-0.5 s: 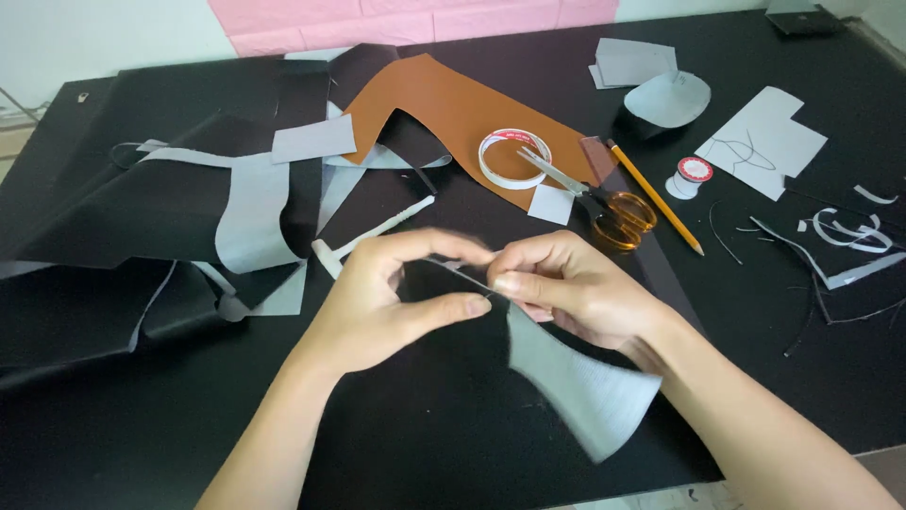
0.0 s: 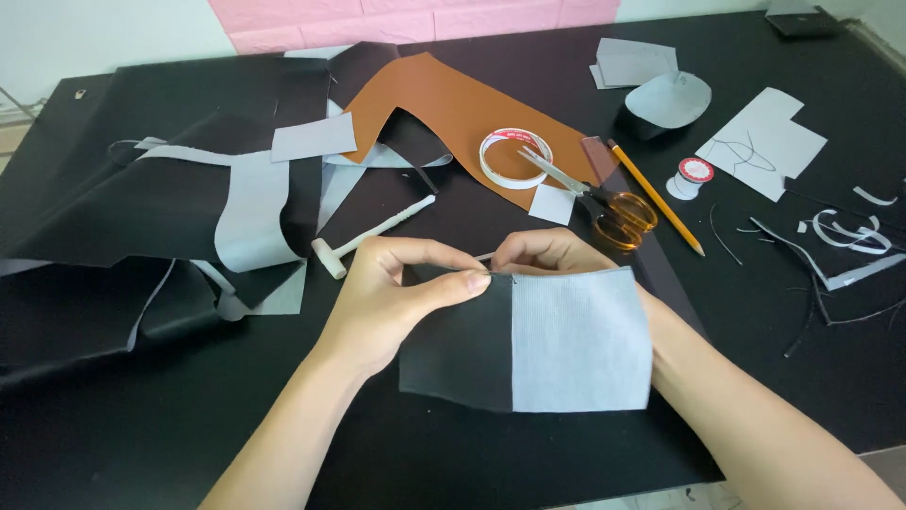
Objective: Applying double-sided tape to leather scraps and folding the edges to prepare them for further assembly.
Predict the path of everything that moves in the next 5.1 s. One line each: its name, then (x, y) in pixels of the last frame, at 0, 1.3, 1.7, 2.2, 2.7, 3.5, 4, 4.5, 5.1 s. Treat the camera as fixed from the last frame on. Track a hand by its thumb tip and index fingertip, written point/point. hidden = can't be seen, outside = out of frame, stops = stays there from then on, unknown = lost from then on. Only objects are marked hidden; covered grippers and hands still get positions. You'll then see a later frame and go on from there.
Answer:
black and grey leather piece: (521, 340) (533, 332) (480, 281) (353, 200) (238, 147) (495, 265) (486, 290) (488, 279) (488, 274)
sewing needle with thread: hidden hidden (661, 135) (761, 96) (836, 106) (532, 247) hidden hidden (483, 328)
left hand: (486, 280)/(489, 269) (507, 282)/(506, 272) (449, 244)/(439, 242) (317, 179)/(302, 186) (196, 162)/(190, 142) (470, 249)/(484, 231) (476, 254)/(485, 260) (450, 253)/(464, 268) (454, 246)/(460, 229)
right hand: (494, 270)/(482, 279) (545, 217)/(511, 246) (662, 143)/(621, 169) (758, 98)/(722, 142) (834, 110)/(800, 140) (496, 254)/(498, 254) (472, 300)/(454, 301) (467, 312)/(442, 310) (492, 296)/(505, 326)

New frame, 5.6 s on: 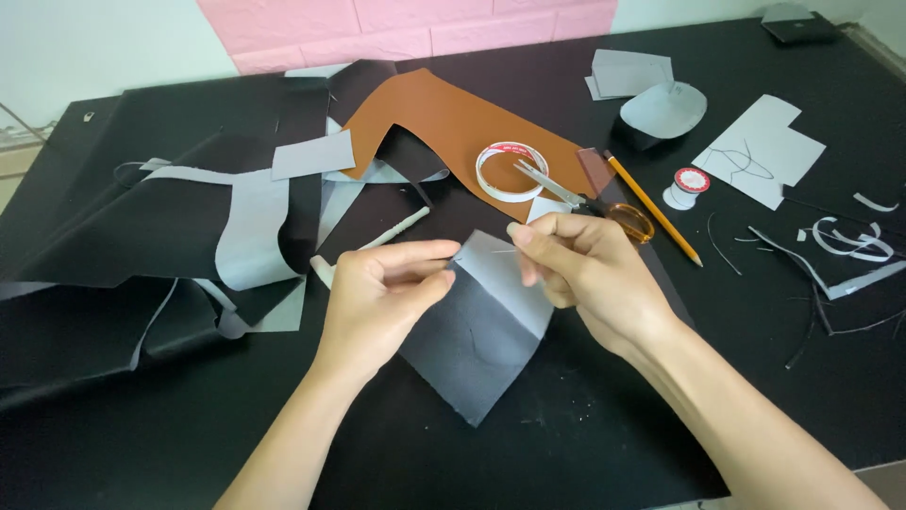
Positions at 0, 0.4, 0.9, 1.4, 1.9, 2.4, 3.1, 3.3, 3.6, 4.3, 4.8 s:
black and grey leather piece: (477, 315) (477, 298) (479, 207) (487, 207) (484, 207) (494, 303) (493, 319) (492, 320) (491, 320) (489, 318) (502, 243)
sewing needle with thread: (503, 252) (491, 240) (513, 293) (503, 307) (500, 312) (512, 279) (491, 285) (492, 286) (492, 284) (489, 280) (485, 275)
left hand: (452, 276)/(458, 243) (467, 282)/(456, 252) (459, 285)/(465, 292) (448, 308)/(448, 312) (444, 309)/(452, 306) (482, 287)/(467, 266) (480, 291)/(466, 287) (483, 289)/(471, 283) (484, 288)/(471, 283) (482, 288)/(469, 279) (472, 284)/(460, 284)
right hand: (523, 234)/(511, 251) (511, 243)/(500, 243) (539, 288)/(557, 313) (524, 309)/(520, 315) (521, 311)/(523, 322) (522, 280)/(538, 296) (508, 292)/(520, 309) (509, 291)/(519, 310) (508, 292)/(516, 308) (509, 291)/(517, 308) (508, 275)/(507, 267)

